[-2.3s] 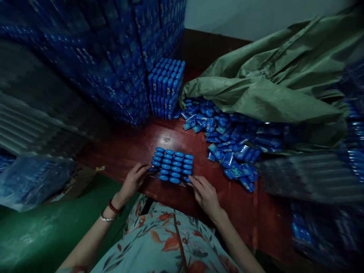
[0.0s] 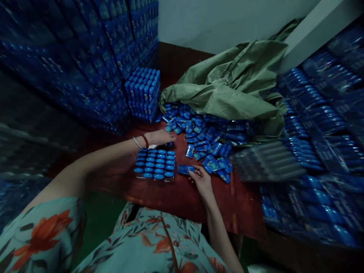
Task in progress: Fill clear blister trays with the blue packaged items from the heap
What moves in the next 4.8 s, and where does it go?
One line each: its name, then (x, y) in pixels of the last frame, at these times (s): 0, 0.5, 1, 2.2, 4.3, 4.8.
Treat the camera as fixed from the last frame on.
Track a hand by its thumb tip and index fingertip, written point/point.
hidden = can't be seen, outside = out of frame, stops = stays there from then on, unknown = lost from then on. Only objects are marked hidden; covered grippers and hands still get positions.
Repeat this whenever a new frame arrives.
clear blister tray of blue packs: (155, 165) (155, 165) (155, 165) (155, 165) (157, 161) (146, 93)
blue packaged item: (169, 144) (115, 166) (136, 174) (138, 172) hidden hidden
blue packaged item: (186, 170) (171, 184) (178, 190) (168, 176) hidden hidden
left hand: (168, 142)/(173, 143) (116, 168)/(115, 164) (130, 178)/(137, 172) (133, 177)/(140, 177) (137, 160)/(144, 148) (139, 116)/(119, 101)
right hand: (189, 171)/(192, 168) (178, 180)/(177, 174) (180, 193)/(180, 185) (170, 178)/(169, 178) (176, 163)/(177, 152) (172, 79)/(171, 74)

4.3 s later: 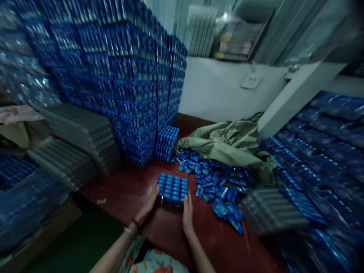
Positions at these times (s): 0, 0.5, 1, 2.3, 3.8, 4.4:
clear blister tray of blue packs: (172, 190) (175, 140) (171, 124) stops
left hand: (160, 183)/(163, 177) (170, 151)/(159, 142) (170, 155)/(165, 148) (214, 191)/(213, 178) (171, 228)/(180, 215) (179, 220)/(183, 205)
right hand: (188, 194)/(188, 187) (190, 135)/(190, 132) (187, 122)/(181, 123) (252, 202)/(267, 194) (215, 213)/(226, 202) (197, 184)/(199, 175)

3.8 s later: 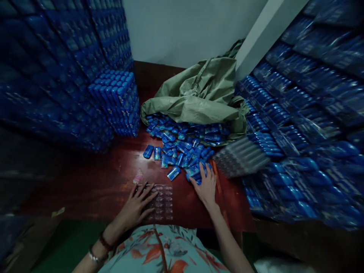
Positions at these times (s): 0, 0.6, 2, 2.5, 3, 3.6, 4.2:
clear blister tray: (158, 202) (157, 200) (146, 205) stops
blue packaged item: hidden (148, 164) (151, 183) (148, 179) (145, 175) stops
blue packaged item: hidden (168, 171) (159, 182) (157, 182) (153, 182) stops
blue packaged item: hidden hidden hidden hidden hidden (128, 198) (121, 191)
blue packaged item: hidden hidden hidden hidden (164, 159) (167, 187) (161, 186)
left hand: (151, 207)/(158, 193) (157, 198)/(159, 183) (146, 184)/(152, 183) (151, 184)/(158, 183) (137, 161)/(134, 155) (126, 191)/(125, 192) (127, 192)/(124, 183)
right hand: (192, 177)/(201, 163) (172, 155)/(173, 144) (169, 183)/(161, 178) (164, 184)/(157, 180) (171, 160)/(163, 156) (170, 189)/(165, 186) (164, 189)/(159, 183)

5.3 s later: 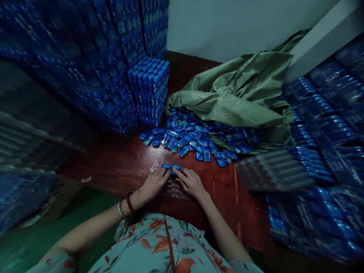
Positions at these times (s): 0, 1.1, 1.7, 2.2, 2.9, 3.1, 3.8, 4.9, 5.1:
blue packaged item: (167, 171) (158, 169) stops
blue packaged item: hidden (151, 176) (162, 173) (156, 174) stops
blue packaged item: hidden (179, 176) (170, 177) (166, 176) stops
blue packaged item: hidden hidden hidden hidden (166, 146) (154, 153) (154, 180) stops
blue packaged item: hidden hidden hidden hidden (184, 150) (180, 185) (163, 182) (165, 179) (165, 179)
left hand: (163, 179)/(171, 172) (146, 178)/(146, 174) (162, 179)/(169, 177) (162, 146)/(167, 140) (165, 150)/(168, 143) (156, 155)/(157, 150) (153, 182)/(155, 176) (154, 162)/(159, 159) (179, 150)/(182, 145)
right hand: (178, 178)/(173, 169) (183, 178)/(183, 174) (174, 179)/(168, 176) (176, 146)/(171, 140) (188, 154)/(187, 148) (188, 184)/(186, 176) (173, 183)/(165, 179) (179, 163)/(174, 157) (186, 148)/(188, 139)

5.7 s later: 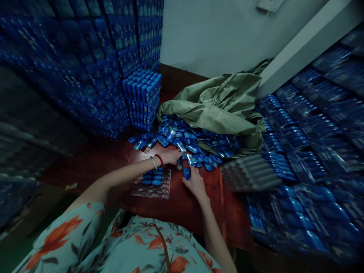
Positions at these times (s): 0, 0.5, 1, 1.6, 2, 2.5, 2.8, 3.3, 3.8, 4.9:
blue packaged item: hidden (173, 153) (137, 188) (151, 178) stops
blue packaged item: (187, 172) (187, 182) (157, 188) (159, 181) stops
blue packaged item: hidden hidden hidden hidden hidden (143, 151) (130, 166) (132, 181) (148, 181) (148, 182)
blue packaged item: hidden hidden hidden hidden (200, 159) (185, 172) (182, 178) (171, 189) (158, 183) (158, 184)
blue packaged item: hidden hidden hidden hidden hidden (180, 165) (180, 165) (180, 165) (180, 165) (179, 175)
right hand: (185, 176)/(188, 167) (189, 176)/(189, 172) (162, 192)/(156, 187) (160, 183)/(154, 177) (198, 159)/(203, 153) (187, 173)/(186, 168) (181, 180)/(182, 174) (174, 190)/(177, 178) (162, 187)/(154, 183) (184, 177)/(179, 173)

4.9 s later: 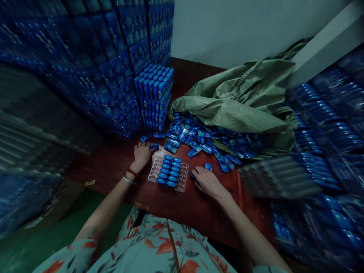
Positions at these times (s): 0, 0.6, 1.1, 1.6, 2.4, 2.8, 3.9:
blue packaged item: (154, 147) (155, 149) (157, 155) (158, 159) stops
blue packaged item: (193, 175) (188, 164) (184, 163) stops
blue packaged item: hidden hidden hidden hidden (160, 139) (148, 166) (157, 162)
blue packaged item: (171, 149) (171, 149) (171, 149) (171, 149) (180, 144) (194, 173) (184, 168)
left hand: (153, 149)/(151, 146) (154, 150)/(157, 147) (155, 158)/(161, 155) (156, 163)/(164, 153) (159, 141)/(159, 139) (143, 168)/(145, 164) (147, 144)/(147, 137)
right hand: (198, 178)/(193, 173) (191, 166)/(187, 160) (190, 166)/(181, 160) (184, 161)/(179, 157) (183, 148)/(182, 143) (197, 175)/(197, 171) (187, 170)/(181, 167)

